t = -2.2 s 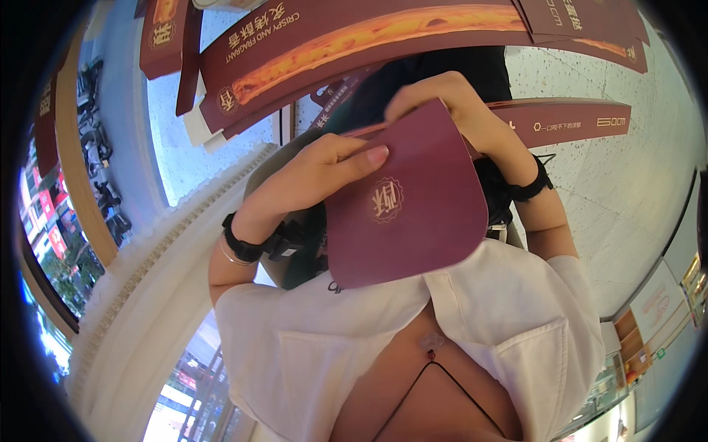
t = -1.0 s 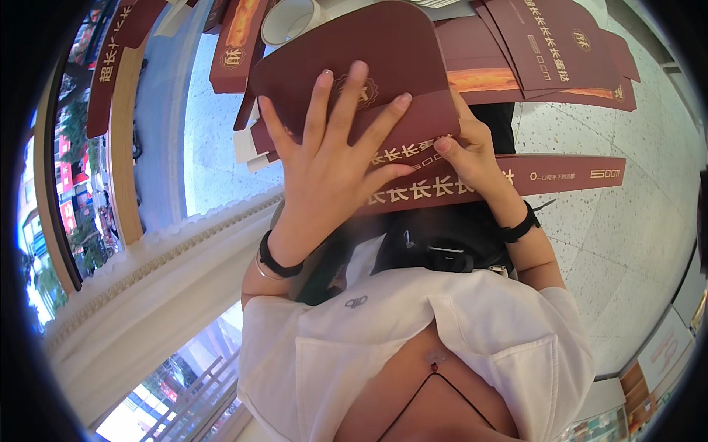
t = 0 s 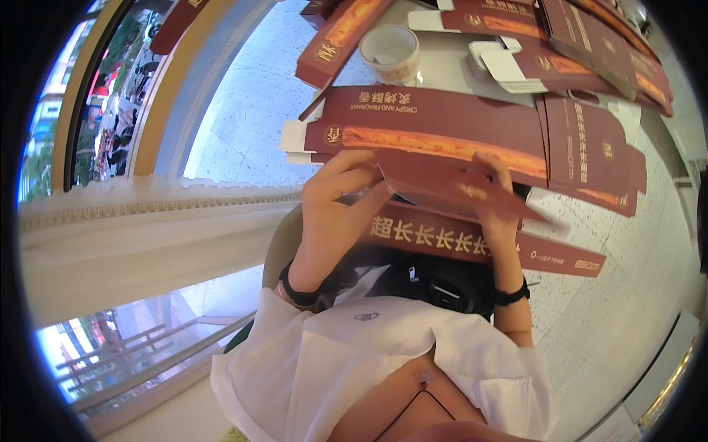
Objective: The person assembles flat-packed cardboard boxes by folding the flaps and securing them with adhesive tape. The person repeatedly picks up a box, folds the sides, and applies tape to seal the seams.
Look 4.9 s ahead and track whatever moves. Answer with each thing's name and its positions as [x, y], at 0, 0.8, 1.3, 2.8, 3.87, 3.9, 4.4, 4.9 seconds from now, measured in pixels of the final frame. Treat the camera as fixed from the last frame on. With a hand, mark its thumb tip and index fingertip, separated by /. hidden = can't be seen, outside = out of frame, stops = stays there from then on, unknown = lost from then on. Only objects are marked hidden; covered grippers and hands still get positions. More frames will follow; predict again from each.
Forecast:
maroon cardboard sleeve with rounded flap: [448, 188] [434, 193] [438, 195] [444, 183] [450, 171] [449, 170] [456, 171] [445, 172]
left hand: [387, 183]/[377, 179] [401, 210]/[395, 198] [418, 224]/[412, 207] [451, 242]/[391, 102] [433, 206]/[384, 106] [428, 203]/[378, 104] [449, 210]/[408, 120] [439, 204]/[392, 118]
right hand: [467, 189]/[477, 155] [458, 204]/[458, 191] [437, 206]/[441, 194] [456, 189]/[459, 177] [464, 184]/[472, 171] [470, 182]/[479, 168] [459, 190]/[467, 175] [461, 182]/[470, 169]

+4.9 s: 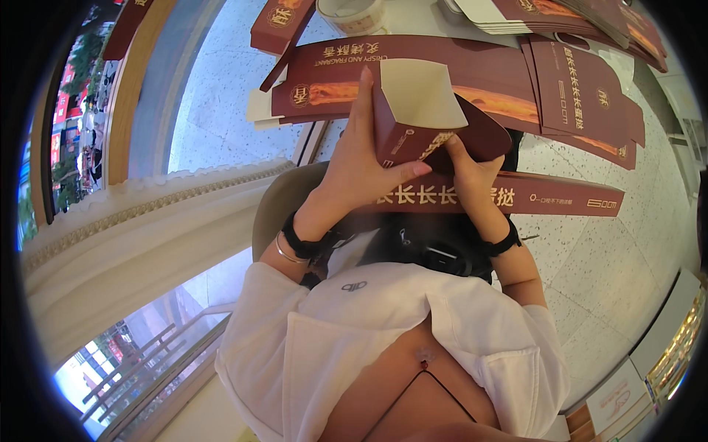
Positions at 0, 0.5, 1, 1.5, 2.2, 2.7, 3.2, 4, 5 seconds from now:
maroon cardboard sleeve with rounded flap: [426, 122] [222, 109] [222, 82] [210, 71] [202, 87] [179, 102] [188, 99] [180, 112] [179, 204]
long maroon egg tart box: [492, 196] [484, 196] [459, 195] [410, 174] [390, 169] [382, 192] [362, 209] [355, 195] [377, 216]
left hand: [422, 157]/[360, 69] [176, 135]/[218, 90] [180, 127]/[209, 80] [180, 144]/[211, 73] [159, 184]/[188, 87] [150, 199]/[174, 95] [165, 206]/[195, 86] [184, 175]/[213, 81] [226, 155]/[220, 96]
right hand: [446, 131]/[454, 116] [401, 220]/[376, 166] [433, 209]/[409, 141] [415, 195]/[398, 117] [395, 181]/[350, 115] [385, 185]/[331, 128] [359, 193]/[319, 125] [334, 185]/[298, 115] [327, 228]/[302, 125]

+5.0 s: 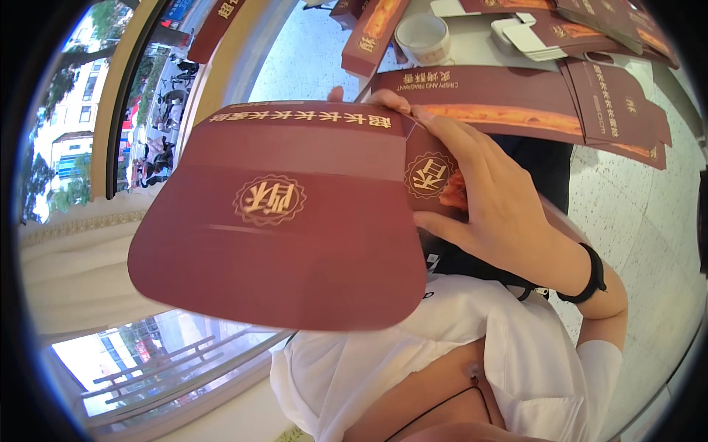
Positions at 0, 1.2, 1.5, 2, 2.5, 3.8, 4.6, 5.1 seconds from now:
maroon cardboard sleeve with rounded flap: [288, 182] [310, 109] [370, 62] [429, 63] [423, 57] [400, 64] [375, 57] [369, 51]
long maroon egg tart box: [476, 193] [483, 187] [486, 186] [501, 201] [497, 199] [502, 208] [478, 188] [493, 201]
left hand: [340, 146]/[339, 96] [317, 133]/[336, 90] [352, 145]/[361, 83] [410, 177]/[369, 90] [392, 154]/[344, 91] [367, 125]/[335, 90] [362, 111]/[361, 76] [335, 119]/[376, 63]
right hand: [426, 214]/[427, 116] [431, 129]/[382, 69] [435, 96]/[420, 63] [458, 111]/[446, 89] [472, 104]/[474, 67] [446, 179]/[442, 126] [449, 158]/[409, 46] [444, 151]/[426, 28]

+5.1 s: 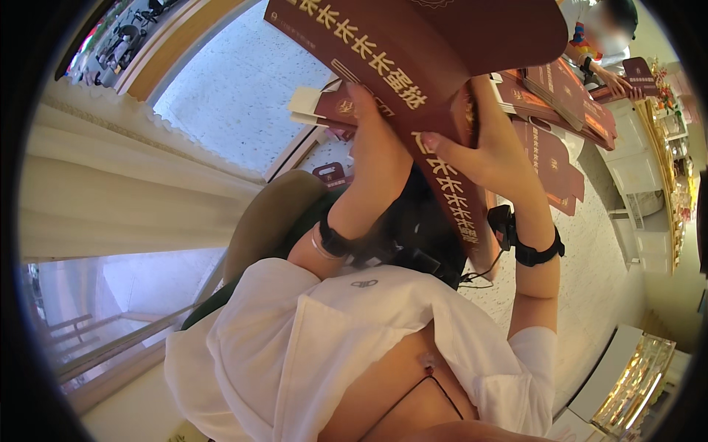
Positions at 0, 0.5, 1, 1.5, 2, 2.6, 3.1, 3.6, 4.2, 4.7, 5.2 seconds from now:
maroon cardboard sleeve with rounded flap: [398, 44] [353, 37] [356, 17] hidden hidden [77, 63] hidden hidden [94, 34] outside outside
long maroon egg tart box: [456, 188] [449, 195] [460, 187] hidden hidden [367, 120] [311, 107] [285, 65] [279, 73] [329, 44] [408, 71]
left hand: [347, 79]/[388, 57] [329, 97]/[371, 60] [329, 96]/[357, 59] unknown
right hand: [427, 139]/[454, 50] [428, 117]/[432, 57] [443, 114]/[446, 52] unknown

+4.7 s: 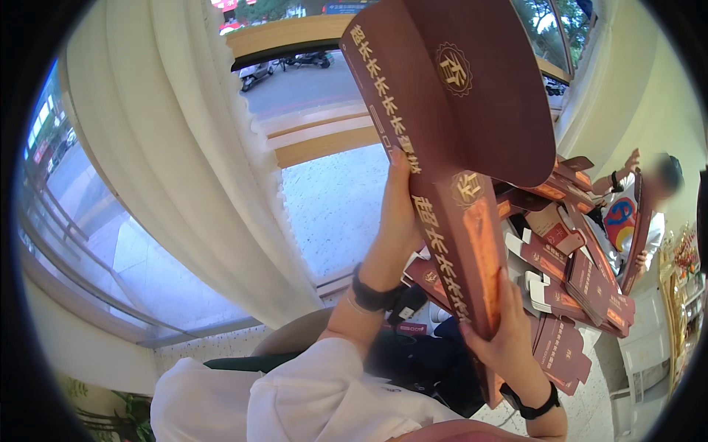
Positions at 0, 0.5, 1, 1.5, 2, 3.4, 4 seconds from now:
maroon cardboard sleeve with rounded flap: [437, 88] [490, 113] [467, 131] [411, 136] [425, 167] [443, 201] [470, 220]
long maroon egg tart box: [465, 249] [496, 278] [482, 291] [444, 285] [435, 284] [464, 272] [447, 227]
left hand: [391, 143]/[422, 132] [386, 124]/[420, 116] [433, 125]/[444, 119] [370, 133]/[386, 128] [392, 173]/[408, 169] [413, 207]/[422, 193] [420, 219]/[447, 192]
right hand: [462, 330]/[502, 262] [503, 337]/[527, 275] [490, 335]/[512, 277] [453, 382]/[476, 330] [450, 366]/[467, 319] [504, 372]/[527, 333] [502, 390]/[512, 332]

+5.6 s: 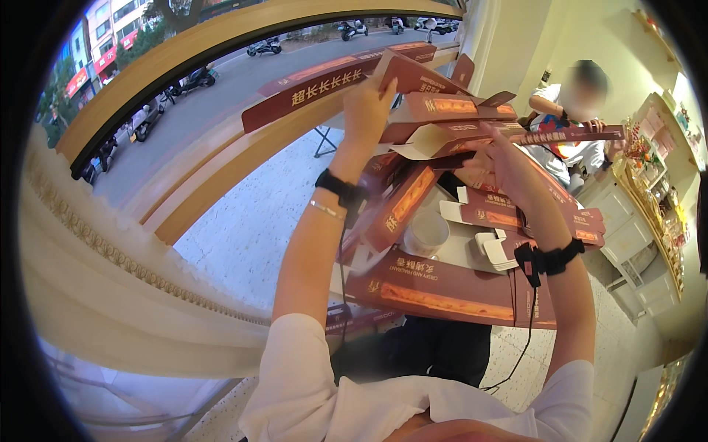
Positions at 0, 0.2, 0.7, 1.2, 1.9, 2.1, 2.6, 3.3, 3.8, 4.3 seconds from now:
maroon cardboard sleeve with rounded flap: [431, 80] [443, 84] [445, 97] [450, 101] [440, 122] [438, 128] [444, 124] [381, 135] [388, 208] [391, 240]
long maroon egg tart box: [415, 77] [428, 86] [433, 98] [434, 100] [423, 138] [420, 136] [428, 130] [377, 147] [378, 216] [383, 243]
long maroon egg tart box with sleeve: [407, 197] [407, 197] [407, 197] [407, 197] [407, 197] [407, 197] [407, 197] [387, 200] [382, 182] [356, 207]
open-ended long maroon box with sleeve: [465, 137] [476, 141] [489, 145] [494, 150] [491, 149] [492, 151] [491, 151] [483, 150] [487, 149] [493, 158]
left hand: [401, 78]/[387, 78] [422, 103]/[410, 100] [421, 121]/[420, 115] [427, 112]/[413, 121] [402, 130]/[394, 142] [373, 135]/[374, 143] [380, 142]/[374, 145] [342, 190]/[342, 188] [342, 233]/[342, 231] [360, 261]/[351, 245]
right hand: [492, 123]/[478, 122] [502, 147]/[490, 142] [517, 159]/[504, 149] [512, 160]/[506, 147] [494, 160]/[484, 153] [491, 162]/[494, 148] [487, 157]/[489, 142] [499, 164]/[493, 147] [491, 174]/[488, 162] [500, 176]/[500, 167]

